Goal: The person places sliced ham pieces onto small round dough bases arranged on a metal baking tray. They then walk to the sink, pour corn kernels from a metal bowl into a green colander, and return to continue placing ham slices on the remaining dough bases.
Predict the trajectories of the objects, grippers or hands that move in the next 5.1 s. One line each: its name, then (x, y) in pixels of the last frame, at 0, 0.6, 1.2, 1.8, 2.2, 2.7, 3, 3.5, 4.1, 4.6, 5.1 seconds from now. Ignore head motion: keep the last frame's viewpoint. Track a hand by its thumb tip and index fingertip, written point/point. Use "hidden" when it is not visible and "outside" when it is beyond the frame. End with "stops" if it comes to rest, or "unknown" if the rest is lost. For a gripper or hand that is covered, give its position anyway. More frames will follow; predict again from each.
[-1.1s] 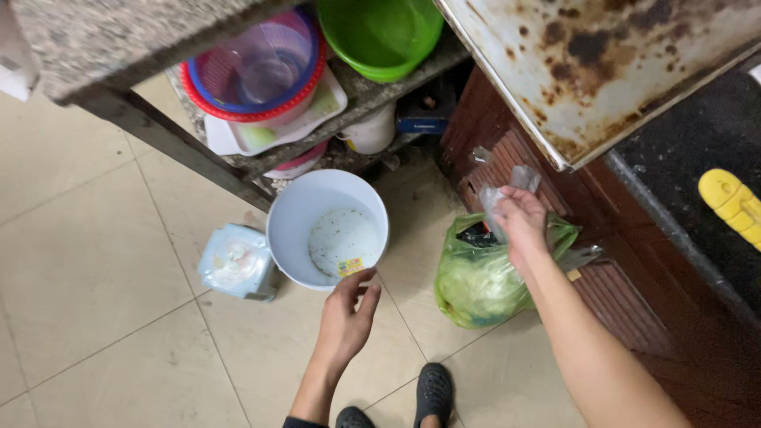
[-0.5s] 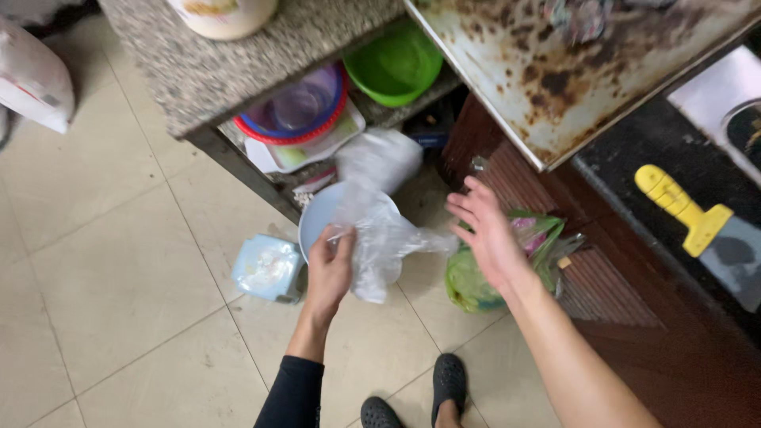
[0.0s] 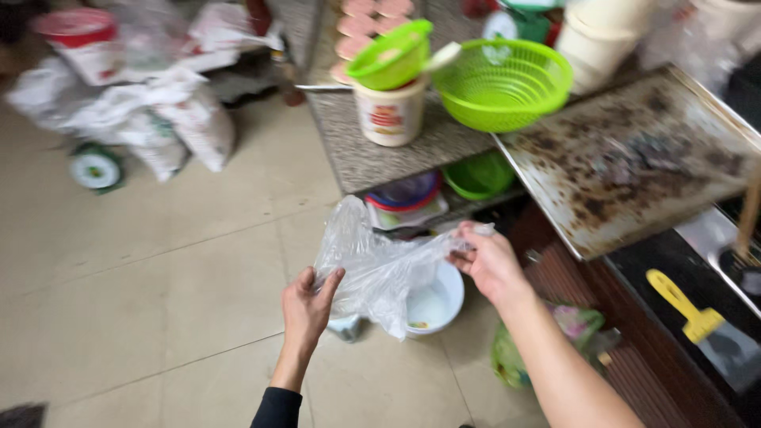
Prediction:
clear plastic bag: (378, 267) (179, 266) (134, 250) (80, 124) (146, 48) (238, 65) (260, 96) (290, 75) (276, 13) outside (295, 15)
metal baking tray with ham-topped dough rounds: (357, 42) (357, 42) (357, 42) (357, 42) (357, 42) (357, 42) (357, 42) (357, 42) (357, 42) (356, 27) (353, 2)
left hand: (340, 273)/(318, 292) (174, 294)/(176, 281) (124, 316)/(85, 249) (78, 179)/(81, 119) (138, 88)/(147, 43) (242, 22)/(265, 18) (318, 81)/(338, 85) (376, 59)/(389, 61) (338, 28)/(345, 34) (307, 68)/(311, 68) (317, 42)/(320, 45)
right hand: (469, 231)/(464, 229) (175, 209)/(146, 176) (172, 213)/(172, 186) (102, 99)/(53, 61) (163, 24)/outside (245, 59)/(278, 37) (263, 84)/(301, 82) (288, 68)/(326, 67) (269, 2)/outside outside (297, 16)/(326, 2)

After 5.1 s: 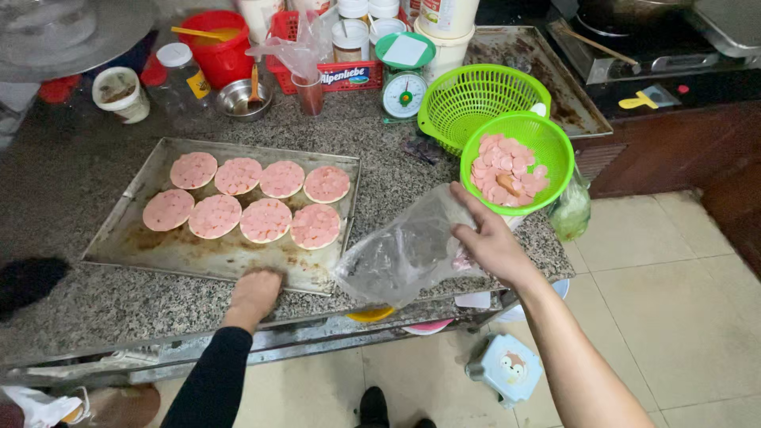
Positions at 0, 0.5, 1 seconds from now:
clear plastic bag: (407, 250) (400, 228) (402, 231)
metal baking tray with ham-topped dough rounds: (232, 214) (228, 185) (228, 185)
left hand: (278, 284)/(276, 285) (394, 233)/(400, 209) (466, 160)/(456, 143)
right hand: (457, 232)/(456, 188) (448, 242)/(455, 202) (447, 256)/(465, 223)

